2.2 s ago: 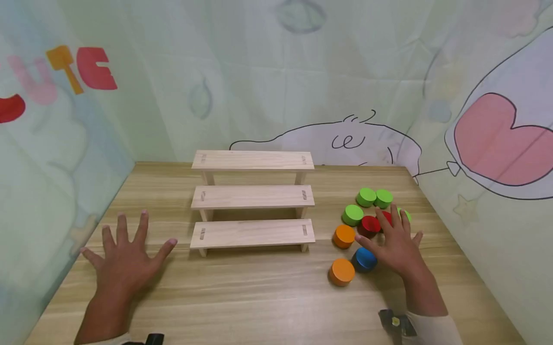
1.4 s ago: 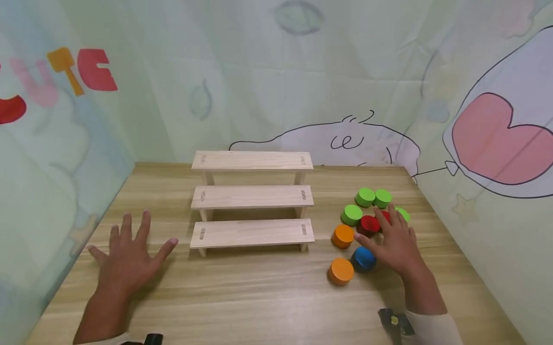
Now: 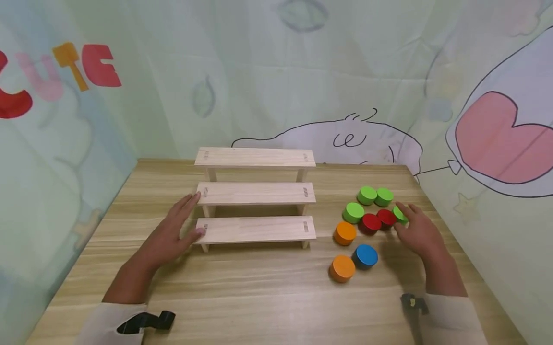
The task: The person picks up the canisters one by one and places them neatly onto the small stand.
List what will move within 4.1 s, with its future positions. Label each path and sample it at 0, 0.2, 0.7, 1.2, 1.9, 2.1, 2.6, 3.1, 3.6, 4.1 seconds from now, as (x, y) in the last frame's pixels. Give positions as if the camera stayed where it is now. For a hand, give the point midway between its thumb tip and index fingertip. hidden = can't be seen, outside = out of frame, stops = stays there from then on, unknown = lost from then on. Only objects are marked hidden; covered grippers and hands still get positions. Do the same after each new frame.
green round canister: (400, 214) (400, 214) (401, 214) (401, 215) (401, 217) (401, 217) (403, 217) (408, 205) (400, 193) (380, 178)
right hand: (384, 212) (387, 214) (389, 215) (388, 217) (389, 218) (389, 218) (391, 216) (395, 204) (387, 191) (371, 177)

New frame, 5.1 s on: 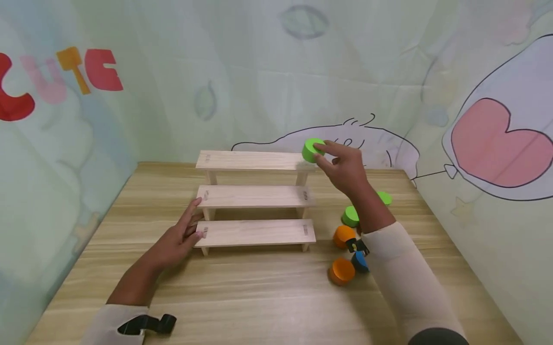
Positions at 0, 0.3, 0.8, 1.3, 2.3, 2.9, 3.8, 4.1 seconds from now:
green round canister: hidden (288, 144) (251, 141) (225, 148) (217, 153) stops

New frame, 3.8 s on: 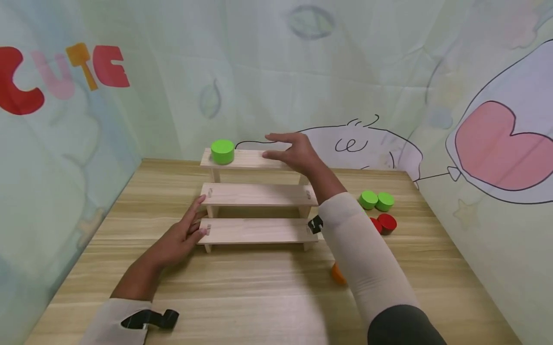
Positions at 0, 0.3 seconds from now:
right hand: (254, 147) (272, 149)

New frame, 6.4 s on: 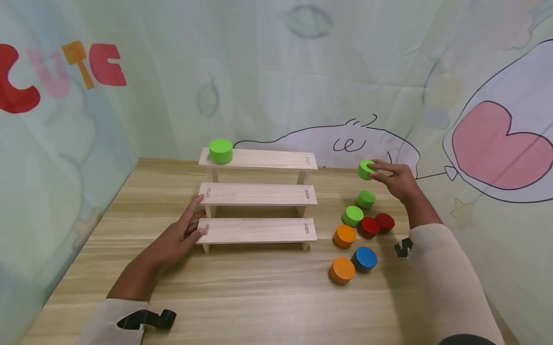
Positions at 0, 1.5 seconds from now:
green round canister: (367, 170) (322, 146)
right hand: (357, 169) (315, 147)

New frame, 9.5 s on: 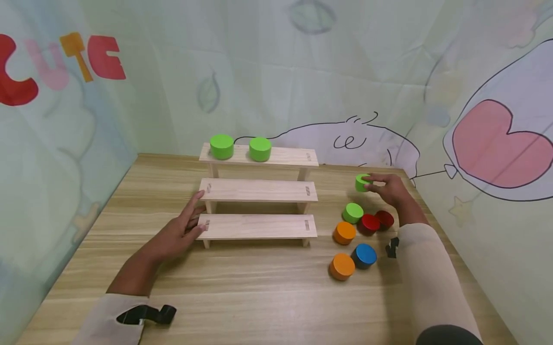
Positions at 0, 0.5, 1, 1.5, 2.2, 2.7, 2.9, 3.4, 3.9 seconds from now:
green round canister: (363, 183) (360, 177) (355, 164) (343, 153) (322, 139) (306, 137) (303, 141) (299, 149) (298, 152)
right hand: (352, 182) (348, 175) (343, 164) (332, 153) (311, 139) (297, 139) (293, 142) (289, 148) (287, 152)

